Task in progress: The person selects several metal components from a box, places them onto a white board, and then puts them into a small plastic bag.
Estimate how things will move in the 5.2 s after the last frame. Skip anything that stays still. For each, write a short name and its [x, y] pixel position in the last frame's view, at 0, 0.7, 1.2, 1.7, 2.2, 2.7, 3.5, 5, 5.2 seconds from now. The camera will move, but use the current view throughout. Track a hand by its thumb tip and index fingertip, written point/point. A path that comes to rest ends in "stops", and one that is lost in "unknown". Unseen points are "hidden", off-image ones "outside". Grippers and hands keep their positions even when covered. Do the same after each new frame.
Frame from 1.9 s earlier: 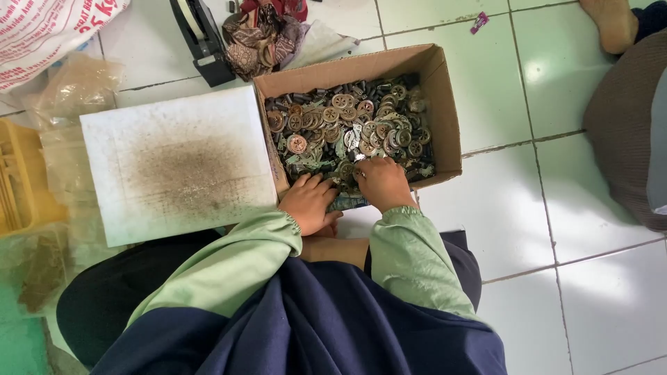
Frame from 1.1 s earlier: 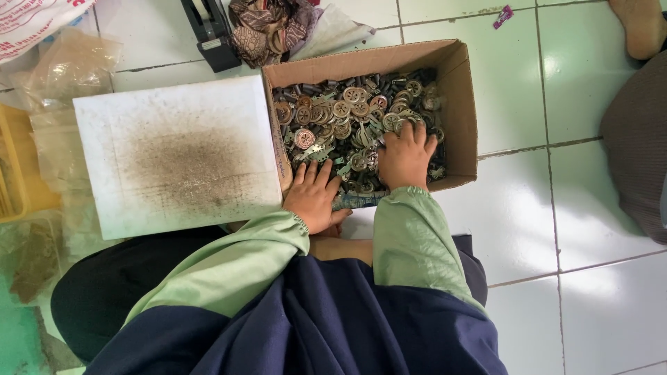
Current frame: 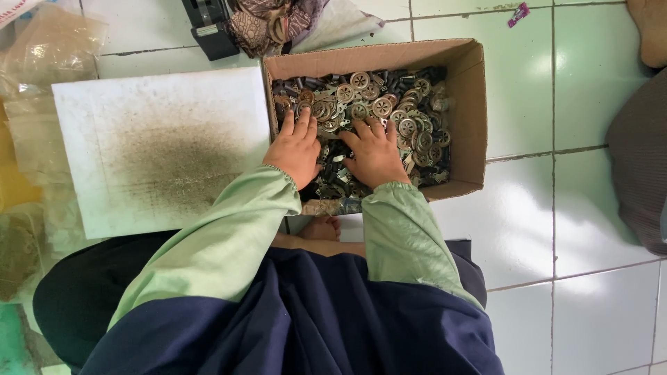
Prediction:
small dark tapered metal piece: hidden hidden hidden hidden hidden hidden [220, 173] [199, 166] [199, 166]
small dark tapered metal piece: hidden hidden hidden hidden hidden hidden hidden [331, 167] [296, 169]
left hand: [323, 167]/[314, 139] [323, 172]/[326, 154] [324, 169]/[326, 144] [319, 163]/[320, 140] [315, 152]/[317, 141] [315, 151]/[315, 142] [217, 179]/[214, 173] [313, 179]/[321, 167] [274, 183]/[281, 166]
right hand: [345, 163]/[342, 135] [356, 160]/[360, 147] [370, 141]/[370, 138] [349, 155]/[341, 156] [338, 162]/[337, 145] [333, 152]/[338, 142] [230, 178]/[231, 168] [329, 168]/[331, 160] [292, 169]/[296, 160]

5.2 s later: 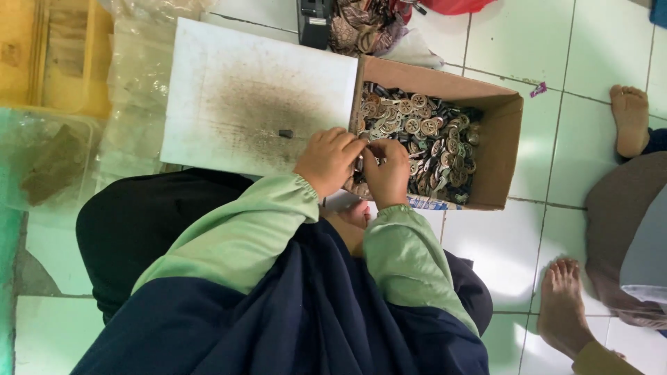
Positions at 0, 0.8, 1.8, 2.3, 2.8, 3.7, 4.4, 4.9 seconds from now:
small dark tapered metal piece: [372, 150] [301, 129] [288, 131] stops
small dark tapered metal piece: hidden hidden hidden [393, 154] [394, 164] [308, 127] stops
left hand: [348, 158]/[361, 145] [287, 140]/[293, 122] [364, 169]/[368, 156] [376, 165]/[377, 160] [387, 164]/[398, 152] [298, 151]/[300, 130] [371, 176]/[368, 172] [370, 163]/[364, 164]
right hand: [363, 151]/[370, 144] [309, 128]/[312, 120] [376, 161]/[380, 154] [398, 157]/[396, 153] [398, 162]/[398, 162] [312, 124]/[316, 122] [414, 157]/[413, 150] [391, 182]/[393, 165]

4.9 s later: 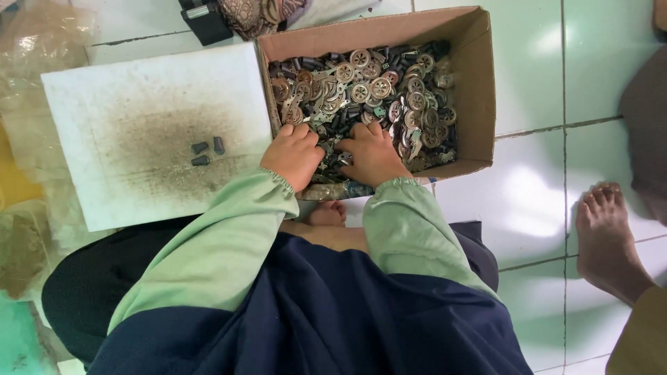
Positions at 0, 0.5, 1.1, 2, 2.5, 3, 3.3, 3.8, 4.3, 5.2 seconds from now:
small dark tapered metal piece: hidden hidden [337, 142] [217, 163] stops
small dark tapered metal piece: hidden hidden hidden hidden hidden hidden [371, 147] [248, 166] [205, 169] [205, 172]
left hand: [314, 156]/[306, 161] [314, 157]/[306, 159] [320, 142]/[312, 149] [224, 194]/[225, 178] [351, 197]/[340, 186] [346, 221]/[340, 216] [344, 199]/[340, 192] [223, 196]/[221, 183] [213, 200]/[202, 176] [328, 157]/[326, 145]
right hand: [346, 170]/[341, 150] [361, 138]/[356, 136] [339, 145]/[335, 135] [245, 176]/[241, 165] [378, 162]/[377, 157] [364, 165]/[368, 154] [364, 154]/[369, 146] [241, 174]/[237, 164] [212, 177]/[209, 170] [336, 128]/[338, 113]

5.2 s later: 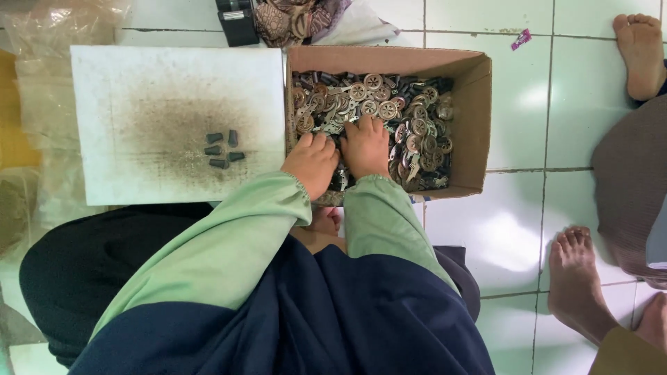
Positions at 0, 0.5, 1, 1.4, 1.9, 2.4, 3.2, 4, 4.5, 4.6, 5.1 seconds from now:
small dark tapered metal piece: hidden hidden [264, 169] [205, 142] [202, 139] stops
left hand: [332, 166]/[332, 155] [324, 160]/[336, 140] [259, 177]/[262, 163] [198, 165]/[196, 148] [212, 172]/[211, 150] [319, 197]/[307, 178] [316, 191]/[304, 179] stops
right hand: [343, 141]/[347, 128] [345, 148]/[349, 147] [271, 168]/[270, 165] [213, 147]/[215, 142] [244, 142]/[245, 136] [364, 154]/[366, 132] [306, 154]/[301, 141] [331, 137]/[328, 119] [400, 124]/[410, 117] [380, 126]/[382, 115] [358, 153]/[357, 141]

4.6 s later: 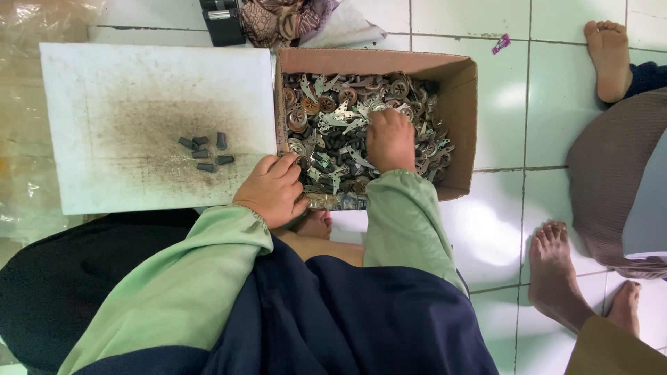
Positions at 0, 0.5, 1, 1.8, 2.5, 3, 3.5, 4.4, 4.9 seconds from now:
small dark tapered metal piece: hidden hidden [328, 164] [191, 158] [183, 163] stops
left hand: [312, 197]/[295, 188] [311, 199]/[296, 190] [311, 201]/[299, 184] [176, 184]/[181, 158] [287, 179]/[297, 166] [315, 177]/[306, 178] [312, 173]/[296, 184] [317, 171]/[301, 175] [319, 169]/[302, 168]
right hand: [368, 131]/[370, 120] [346, 157]/[345, 146] [330, 169]/[333, 161] [199, 165]/[204, 155] [311, 161]/[310, 156] [373, 157]/[376, 144] [379, 154]/[368, 143] [352, 157]/[354, 143] [360, 146]/[359, 140]

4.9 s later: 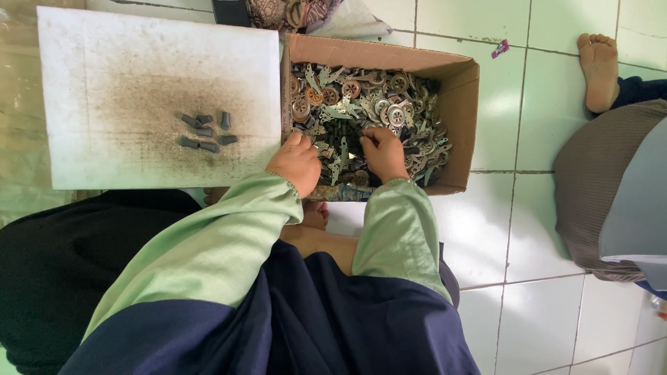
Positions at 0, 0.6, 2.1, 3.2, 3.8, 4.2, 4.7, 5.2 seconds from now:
small dark tapered metal piece: hidden [333, 153] [200, 157] [192, 152] stops
small dark tapered metal piece: hidden hidden hidden hidden [359, 159] [360, 159] [375, 151] [247, 152]
left hand: [324, 158]/[307, 157] [321, 157]/[323, 153] [206, 166]/[203, 159] [256, 175]/[254, 172] [330, 159]/[324, 162] [329, 157]/[329, 157] [333, 157]/[333, 159] [208, 163]/[205, 161]
right hand: [364, 139]/[363, 133] [336, 152]/[330, 152] [215, 164]/[217, 159] [374, 157]/[374, 149] [361, 164]/[358, 154] [360, 162]/[359, 153] [364, 152]/[370, 144] [243, 158]/[243, 145]

